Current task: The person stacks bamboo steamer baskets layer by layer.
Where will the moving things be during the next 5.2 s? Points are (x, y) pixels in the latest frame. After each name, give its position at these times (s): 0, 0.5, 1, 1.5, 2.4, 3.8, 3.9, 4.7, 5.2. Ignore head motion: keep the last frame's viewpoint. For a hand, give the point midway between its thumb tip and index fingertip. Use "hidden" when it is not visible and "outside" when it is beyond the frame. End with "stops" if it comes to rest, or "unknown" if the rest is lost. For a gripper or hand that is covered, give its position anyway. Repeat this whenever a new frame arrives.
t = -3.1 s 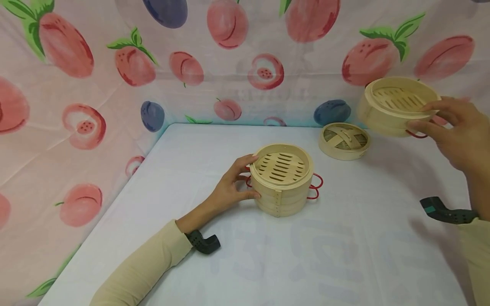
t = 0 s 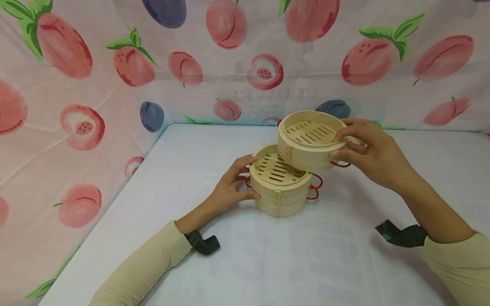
bamboo steamer basket with red handles: (312, 140) (307, 144) (301, 147) (297, 148) (292, 149) (285, 153) (285, 153) (283, 156) (282, 157)
left hand: (259, 177) (259, 178) (258, 178) (258, 178) (260, 176) (255, 175) (255, 175) (251, 167) (254, 168)
right hand: (334, 149) (330, 152) (324, 155) (321, 156) (317, 158) (309, 162) stops

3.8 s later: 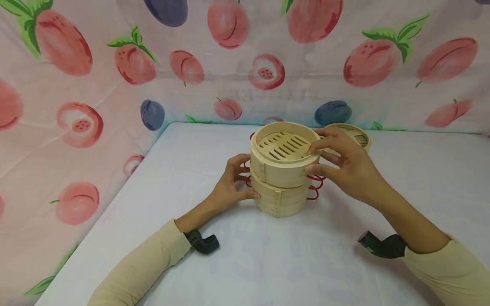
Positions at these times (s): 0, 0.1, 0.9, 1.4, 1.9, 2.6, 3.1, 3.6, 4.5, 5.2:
left hand: (255, 175) (255, 175) (250, 167) (253, 168) (255, 168) (251, 167) stops
right hand: (310, 163) (309, 163) (308, 161) (308, 159) (310, 157) stops

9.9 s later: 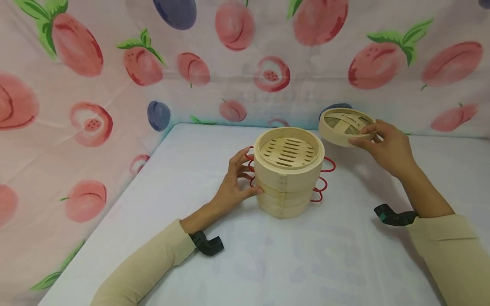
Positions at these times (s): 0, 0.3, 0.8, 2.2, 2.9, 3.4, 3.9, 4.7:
woven bamboo steamer lid: (348, 128) (356, 108) (344, 101) (312, 123) (299, 133) (294, 137) (291, 139) hidden
right hand: (356, 137) (369, 117) (364, 115) (338, 136) (326, 144) (320, 148) (318, 150) unknown

